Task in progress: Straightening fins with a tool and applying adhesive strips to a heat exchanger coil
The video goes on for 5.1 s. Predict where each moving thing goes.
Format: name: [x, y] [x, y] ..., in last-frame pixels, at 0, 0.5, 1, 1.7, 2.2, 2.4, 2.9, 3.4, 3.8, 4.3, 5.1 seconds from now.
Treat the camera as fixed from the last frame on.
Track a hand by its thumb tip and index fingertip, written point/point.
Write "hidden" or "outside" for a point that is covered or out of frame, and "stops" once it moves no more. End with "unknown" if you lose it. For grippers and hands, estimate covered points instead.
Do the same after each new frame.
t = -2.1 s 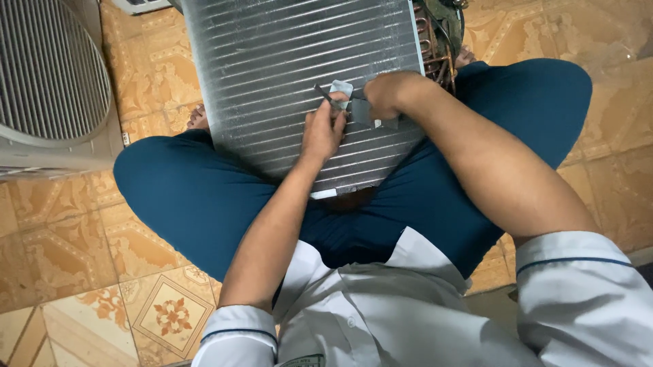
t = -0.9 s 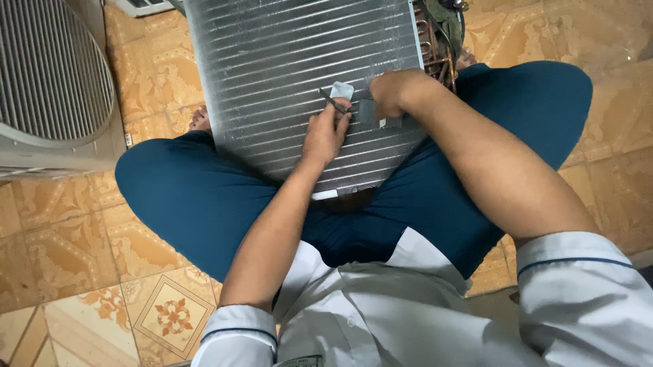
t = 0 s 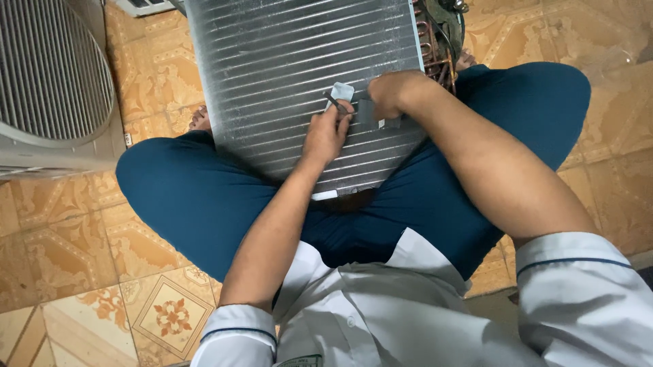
flat metal tweezers: [336, 103] [333, 100] [334, 102] [326, 90] [324, 91] [329, 92] [337, 99] [334, 99] [337, 104] [341, 106] [328, 94]
left hand: [350, 119]/[354, 112] [346, 116]/[349, 108] [346, 117]/[348, 109] [343, 111]/[342, 94] [342, 112]/[339, 92] [348, 115]/[344, 97] [349, 118]/[350, 100] [349, 118]/[351, 99] [347, 119]/[352, 112] [347, 117]/[351, 113] [347, 111]/[347, 111]

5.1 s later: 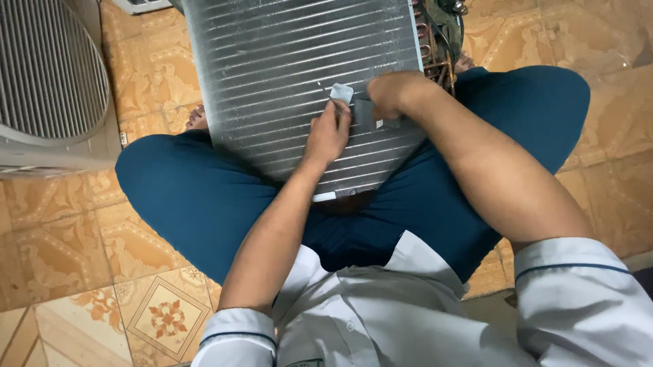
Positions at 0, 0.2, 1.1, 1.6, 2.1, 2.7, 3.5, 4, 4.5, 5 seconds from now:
flat metal tweezers: [329, 96] [329, 97] [321, 102] [316, 105] [315, 105] [319, 104] [321, 100] [324, 100] [319, 102] [322, 105]
left hand: [348, 113]/[347, 113] [348, 107]/[347, 112] [338, 113]/[346, 107] [334, 112]/[342, 106] [333, 113]/[340, 108] [336, 112]/[344, 109] [338, 110]/[345, 105] [341, 112]/[348, 107] [337, 114]/[345, 109] [332, 110]/[340, 106]

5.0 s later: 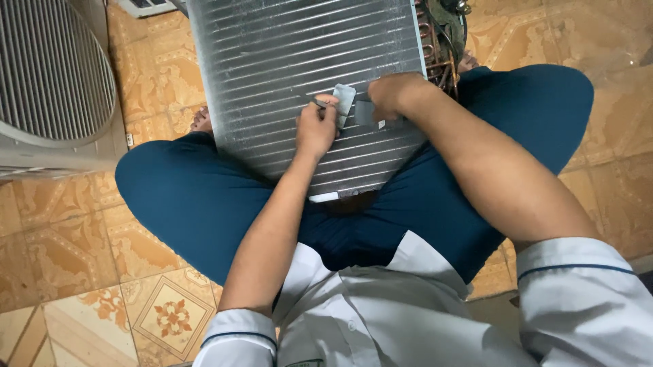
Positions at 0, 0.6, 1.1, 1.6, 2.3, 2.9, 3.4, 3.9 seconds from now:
flat metal tweezers: [320, 104] [140, 120] [41, 194] outside outside [316, 87] [325, 105] [332, 113]
left hand: [331, 108]/[339, 104] [70, 115]/[107, 110] unknown

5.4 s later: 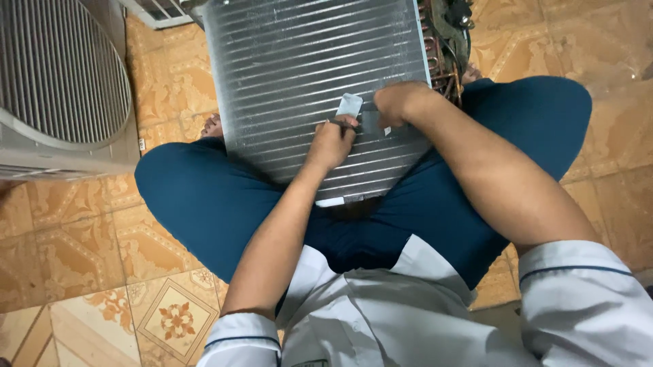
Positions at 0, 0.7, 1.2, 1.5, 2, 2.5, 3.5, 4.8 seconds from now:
left hand: [351, 134]/[356, 127] [353, 132]/[357, 127] [353, 131]/[358, 127] [352, 131]/[357, 127] [354, 132]/[359, 128] [353, 133]/[361, 128] [352, 127]/[359, 114] [354, 126]/[359, 120]

